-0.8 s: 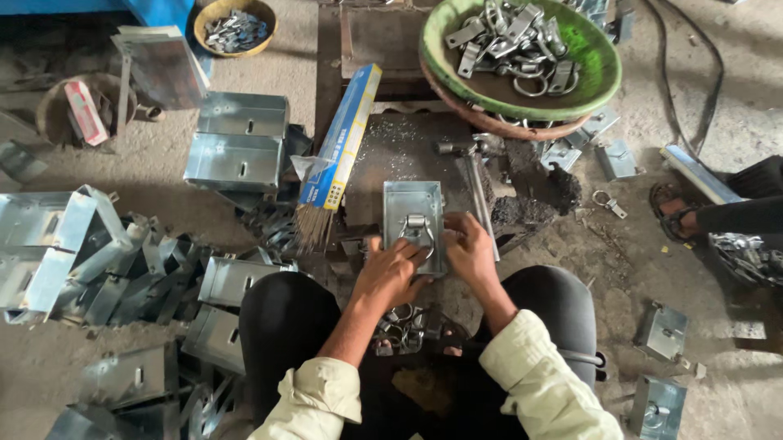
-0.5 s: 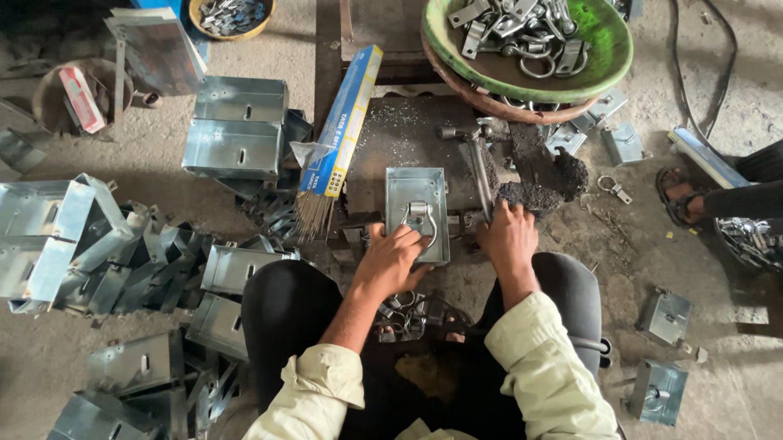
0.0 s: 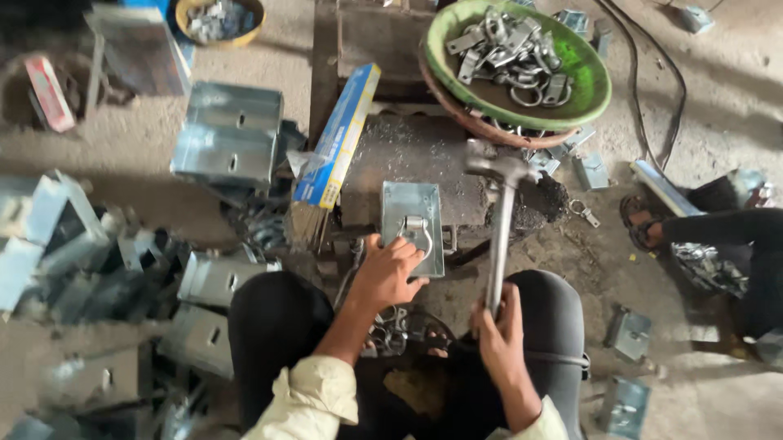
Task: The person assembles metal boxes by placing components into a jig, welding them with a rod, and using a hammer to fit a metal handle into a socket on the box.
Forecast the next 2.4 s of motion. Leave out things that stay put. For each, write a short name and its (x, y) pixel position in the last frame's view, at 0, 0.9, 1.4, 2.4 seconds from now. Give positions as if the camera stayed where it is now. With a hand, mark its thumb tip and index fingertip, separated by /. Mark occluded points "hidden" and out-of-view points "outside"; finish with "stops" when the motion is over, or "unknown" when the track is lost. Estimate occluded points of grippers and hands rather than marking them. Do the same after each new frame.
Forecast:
steel hammer: (502, 226) (470, 250) (477, 230) (427, 237)
metal box with ring handle: (412, 226) (413, 230) (418, 195) (401, 169)
left hand: (425, 283)/(421, 254) (423, 285)/(417, 263) (426, 167)/(400, 185) (401, 120)/(383, 134)
right hand: (481, 300)/(489, 282) (465, 292)/(480, 252) (467, 261)/(485, 233) (439, 271)/(440, 242)

